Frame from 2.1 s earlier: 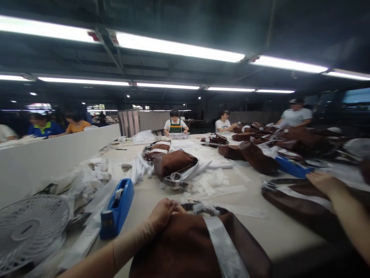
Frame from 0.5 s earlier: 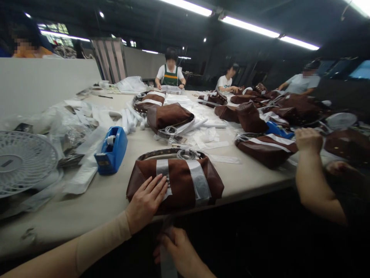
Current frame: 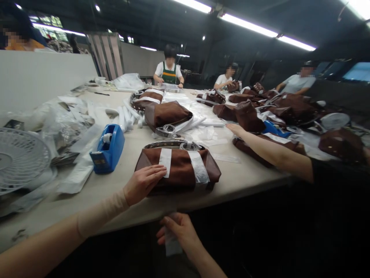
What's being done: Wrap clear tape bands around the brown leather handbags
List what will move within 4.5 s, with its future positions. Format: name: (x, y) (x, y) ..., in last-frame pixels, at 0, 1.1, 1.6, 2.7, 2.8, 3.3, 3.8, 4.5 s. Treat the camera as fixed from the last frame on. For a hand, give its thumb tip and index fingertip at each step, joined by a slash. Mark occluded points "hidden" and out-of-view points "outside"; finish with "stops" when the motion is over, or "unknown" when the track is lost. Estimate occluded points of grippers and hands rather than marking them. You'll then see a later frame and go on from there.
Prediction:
translucent wrapping band: (165, 174) (162, 194) (161, 192) (161, 175) (161, 175) (162, 177) (165, 169) (163, 173)
left hand: (160, 178)/(169, 172) (157, 163)/(164, 159) (156, 183)/(167, 178) (154, 198)/(163, 193) (155, 193)/(163, 186) (158, 178)/(159, 177) (168, 177)/(170, 177) (162, 193)/(168, 192)
right hand: (164, 215)/(160, 223) (154, 220)/(150, 229) (161, 244)/(159, 242) (161, 169)/(160, 169) (161, 166)/(161, 167) (164, 168)/(164, 169) stops

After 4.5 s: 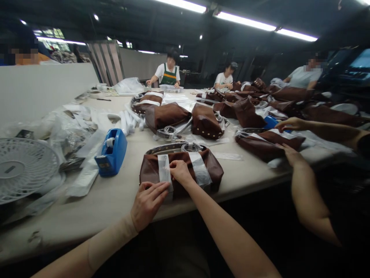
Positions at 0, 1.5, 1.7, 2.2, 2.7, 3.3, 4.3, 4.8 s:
translucent wrapping band: (165, 174) (164, 175) (165, 174) (164, 175) (162, 162) (163, 169) (163, 173) (163, 172)
small piece of clear tape: hidden hidden hidden hidden (101, 150) (101, 166) (166, 196) (167, 196)
left hand: (164, 193)/(170, 192) (160, 198)/(170, 192) (159, 198)/(170, 193) (161, 200)/(168, 193) (162, 201)/(167, 197) (160, 202)/(167, 188) stops
right hand: (168, 170)/(167, 170) (175, 158)/(167, 152) (172, 155)/(167, 152) (137, 145)/(139, 147) (96, 146)/(103, 150) (95, 168)/(104, 169) (165, 198)/(167, 197) (171, 197)/(167, 201)

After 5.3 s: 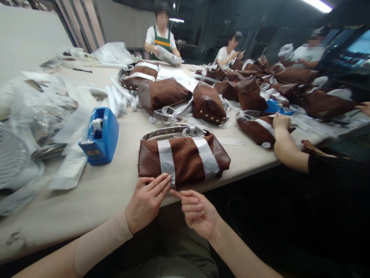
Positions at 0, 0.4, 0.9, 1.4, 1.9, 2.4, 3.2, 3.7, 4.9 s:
translucent wrapping band: (166, 160) (166, 162) (167, 162) (168, 161) (168, 161) (172, 162) (168, 161) (166, 150) (165, 161)
small piece of clear tape: (171, 191) (171, 214) (172, 193) (172, 193) (170, 182) hidden hidden hidden hidden
left hand: (163, 191)/(175, 182) (162, 192)/(174, 184) (163, 191)/(175, 183) (160, 190)/(173, 178) (156, 190)/(172, 177) (159, 193)/(175, 180) (163, 160)/(153, 134) (176, 165)/(170, 142) unknown
right hand: (183, 192)/(174, 189) (177, 209)/(173, 212) (172, 195)/(179, 203) (174, 197)/(175, 194) (173, 210)/(171, 186) (173, 221)/(169, 197) (208, 153)/(210, 136) (204, 142)/(198, 137) (252, 122)/(237, 118)

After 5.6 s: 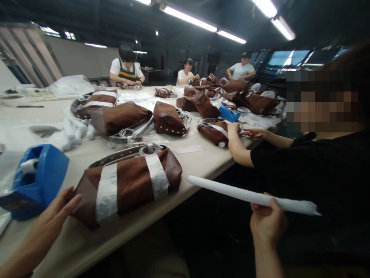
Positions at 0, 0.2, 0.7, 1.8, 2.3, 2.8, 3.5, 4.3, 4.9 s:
brown leather handbag: (130, 184) (130, 185) hidden (137, 179) (135, 179) (133, 182) (137, 180) (137, 168) (103, 92)
translucent wrapping band: (107, 192) (107, 191) hidden (106, 191) (105, 191) (105, 191) (112, 190) (98, 177) (102, 88)
white foam roll: (253, 197) (228, 190) (212, 178) (150, 198) (136, 203) hidden hidden hidden hidden
right hand: (268, 196)/(262, 193) (248, 189)/(243, 186) (220, 176)/(216, 173) (184, 172)/(184, 162) (176, 175)/(180, 162) (150, 169)/(159, 146) (137, 166)/(147, 151) (207, 141)/(193, 145) (180, 154)/(178, 167)

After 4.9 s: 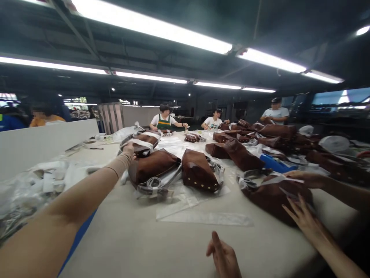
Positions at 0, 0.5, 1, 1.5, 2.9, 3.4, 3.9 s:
brown leather handbag: (200, 170) (199, 171) (211, 160) (230, 199) (168, 265) (177, 246) (180, 259)
left hand: (138, 138)/(139, 142) (191, 185)/(198, 167) (215, 153)/(213, 151) (246, 193)/(237, 186) outside/(146, 265) outside/(154, 275) outside
right hand: (213, 235)/(210, 257) (209, 236)/(207, 261) (205, 238)/(205, 252) (257, 258)/(229, 212) outside/(169, 261) unknown

